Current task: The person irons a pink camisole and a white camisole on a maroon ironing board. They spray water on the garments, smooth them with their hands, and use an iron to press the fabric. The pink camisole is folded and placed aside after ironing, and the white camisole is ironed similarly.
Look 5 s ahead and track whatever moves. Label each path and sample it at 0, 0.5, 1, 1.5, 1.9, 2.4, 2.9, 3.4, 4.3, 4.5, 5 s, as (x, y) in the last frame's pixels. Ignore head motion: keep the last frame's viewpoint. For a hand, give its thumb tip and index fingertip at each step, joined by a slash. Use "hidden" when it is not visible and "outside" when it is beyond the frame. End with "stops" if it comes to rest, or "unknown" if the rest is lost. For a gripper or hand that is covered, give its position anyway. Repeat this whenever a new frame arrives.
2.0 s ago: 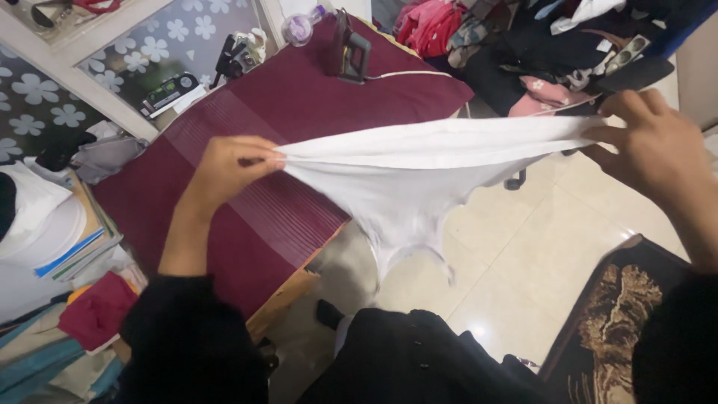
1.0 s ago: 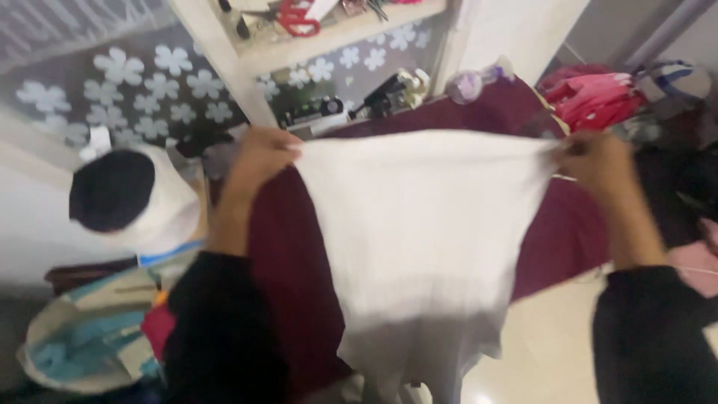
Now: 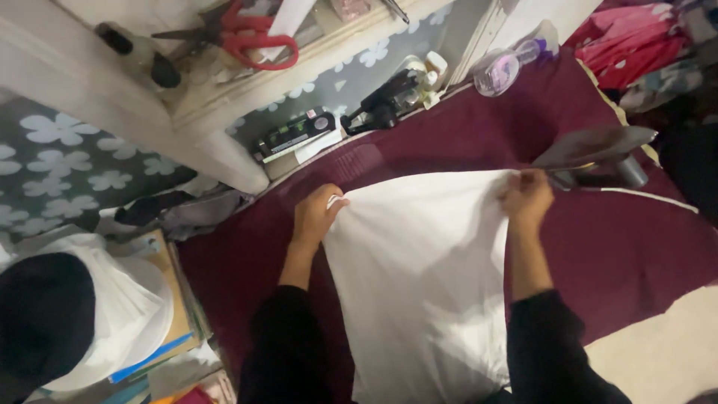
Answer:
clear purple spray bottle: (506, 68) (506, 68) (506, 68) (506, 68) (503, 79) (491, 371) (495, 388) outside (489, 289) (462, 183) (485, 104)
gray electric iron: (595, 159) (595, 159) (595, 159) (595, 159) (595, 159) (595, 159) (595, 159) (595, 159) (595, 159) (595, 159) (541, 165)
left hand: (348, 198)/(338, 193) (376, 228)/(359, 196) (379, 239)/(354, 210) (487, 116)/(484, 70) (494, 114)/(474, 77) (448, 367)/(462, 357) outside/(296, 386) (313, 402)/(310, 388) (493, 333)/(479, 287) (457, 220)/(450, 177) (422, 158)/(415, 137)
right hand: (512, 178)/(515, 174) (426, 214)/(439, 186) (463, 231)/(486, 204) (505, 235)/(530, 213) (504, 236)/(528, 212) (500, 345)/(486, 304) (482, 346)/(476, 312) (554, 371)/(543, 340) (498, 307)/(519, 260) (561, 223)/(596, 196) (547, 171)/(563, 164)

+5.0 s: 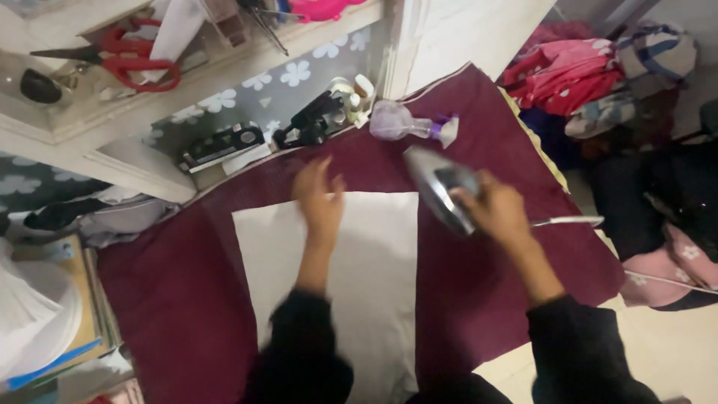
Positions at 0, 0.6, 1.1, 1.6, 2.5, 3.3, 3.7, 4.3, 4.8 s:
gray electric iron: (445, 191) (386, 220) (390, 220) (372, 260) (402, 276) (409, 233) (333, 273) (264, 238) (247, 228)
left hand: (338, 180)/(328, 160) (269, 293)/(263, 301) (255, 237)/(248, 244) (227, 232)/(230, 234) (423, 184)/(414, 172) (247, 234)/(237, 236) (237, 224)/(232, 229) (232, 256)/(229, 263) (272, 398)/(272, 401)
right hand: (456, 195)/(474, 187) (380, 223)/(402, 211) (382, 218)/(401, 202) (373, 259)/(375, 241) (407, 260)/(417, 257) (409, 212)/(424, 220) (326, 278)/(339, 260) (256, 244)/(268, 226) (232, 233)/(248, 216)

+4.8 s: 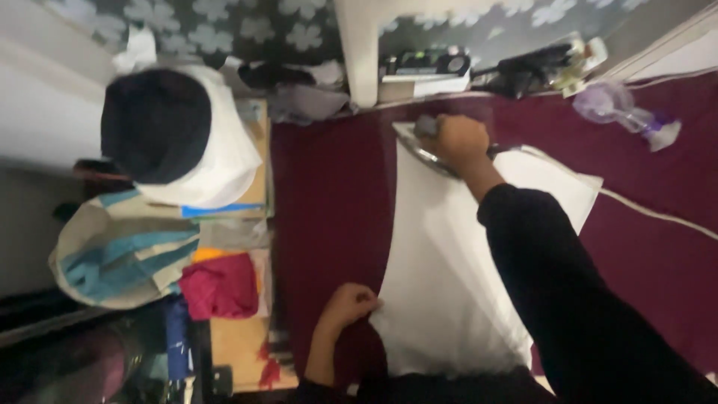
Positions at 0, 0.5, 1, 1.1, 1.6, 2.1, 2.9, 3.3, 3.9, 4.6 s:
gray electric iron: (435, 144) (431, 176) (421, 267) (431, 228) (438, 240) (417, 318) (486, 276) (473, 340) (485, 331) (619, 328)
left hand: (382, 303)/(377, 305) (385, 314)/(376, 312) (366, 317)/(363, 319) (365, 318)/(363, 320) (362, 321)/(360, 324) (359, 324)/(359, 325) (387, 331)/(372, 331) (378, 330)/(371, 335) (381, 325)/(372, 324) (541, 375)/(544, 366)
right hand: (421, 142)/(439, 133) (419, 183)/(444, 171) (414, 265)/(431, 257) (413, 237)/(441, 231) (421, 248)/(449, 242) (402, 328)/(424, 322) (473, 285)/(495, 273) (464, 350)/(479, 337) (477, 336)/(494, 329) (638, 313)/(647, 330)

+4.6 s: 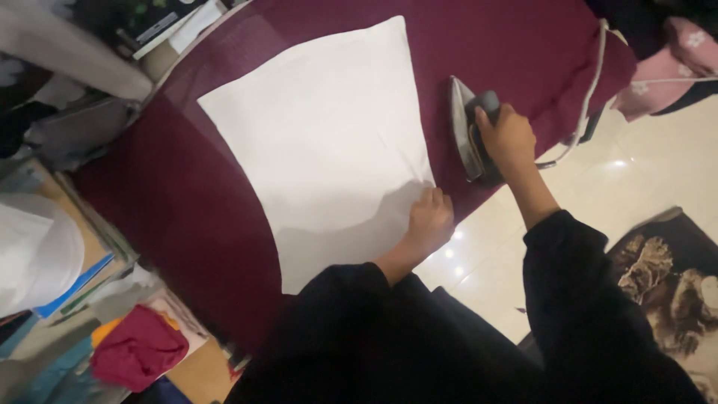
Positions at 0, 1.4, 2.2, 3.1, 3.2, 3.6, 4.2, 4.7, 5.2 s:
white camisole: (337, 163) (337, 163) (337, 163) (340, 180) (341, 181) (344, 177) (334, 209) (397, 183) outside
gray electric iron: (475, 132) (411, 174) (438, 182) (417, 134) (429, 146) (453, 156) (502, 135) stops
left hand: (447, 217)/(444, 209) (417, 98)/(423, 99) (369, 60)/(354, 23) (393, 28)/(381, 18) (394, 29)/(382, 17) (389, 35)/(369, 21) (365, 79)/(368, 79) unknown
right hand: (476, 109)/(495, 116) (402, 181)/(417, 186) (428, 175)/(443, 179) (408, 143)/(426, 152) (417, 151)/(434, 159) (449, 152)/(463, 163) (391, 152)/(405, 114) outside outside

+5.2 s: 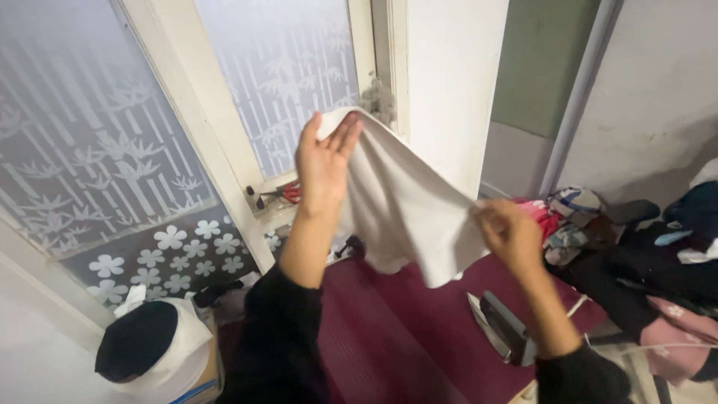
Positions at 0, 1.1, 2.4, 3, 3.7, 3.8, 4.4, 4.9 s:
white camisole: (409, 208) (421, 348) (419, 400) stops
gray electric iron: (501, 328) (501, 328) (529, 338) (448, 397) (444, 367) (419, 388) (412, 348) (408, 327)
left hand: (318, 119)/(327, 119) (308, 390)/(310, 391) outside (365, 378)/(363, 379) (360, 384)/(360, 389) (359, 383)/(359, 388) (371, 304)/(365, 313) (388, 275)/(381, 279)
right hand: (475, 214)/(480, 206) outside (534, 355)/(556, 341) (446, 394)/(463, 390) (433, 365)/(454, 362) (414, 382)/(429, 375) (399, 346)/(418, 344) (401, 322)/(412, 317)

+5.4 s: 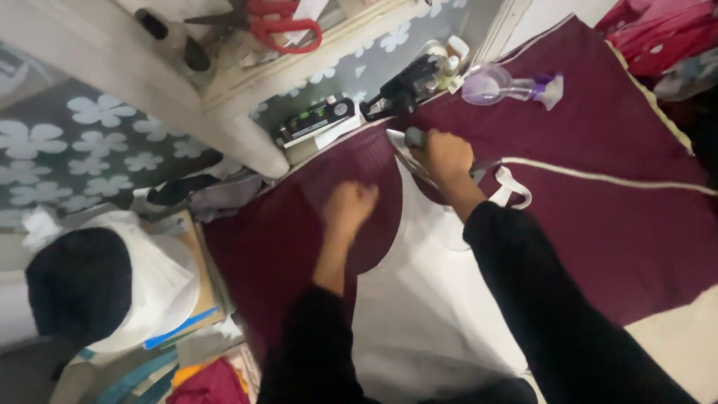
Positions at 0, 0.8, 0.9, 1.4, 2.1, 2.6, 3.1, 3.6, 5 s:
white camisole: (432, 297) (432, 297) (432, 297) (432, 297) (464, 309) (474, 299) (475, 301) (449, 299) outside
gray electric iron: (424, 160) (445, 219) (446, 218) (498, 291) (500, 264) (502, 261) (500, 247) (569, 180) outside
left hand: (375, 192)/(364, 198) (386, 272)/(377, 267) (387, 273)/(377, 268) (438, 221)/(432, 211) (518, 158)/(525, 156) (519, 167)/(520, 167) (516, 154)/(521, 151) (387, 258)/(390, 250) outside/(370, 400)
right hand: (411, 150)/(430, 149) (433, 216)/(454, 209) (433, 216)/(456, 209) (485, 290)/(511, 285) (501, 269)/(516, 264) (506, 262)/(520, 263) (516, 249)/(521, 241) (566, 176)/(590, 173) outside

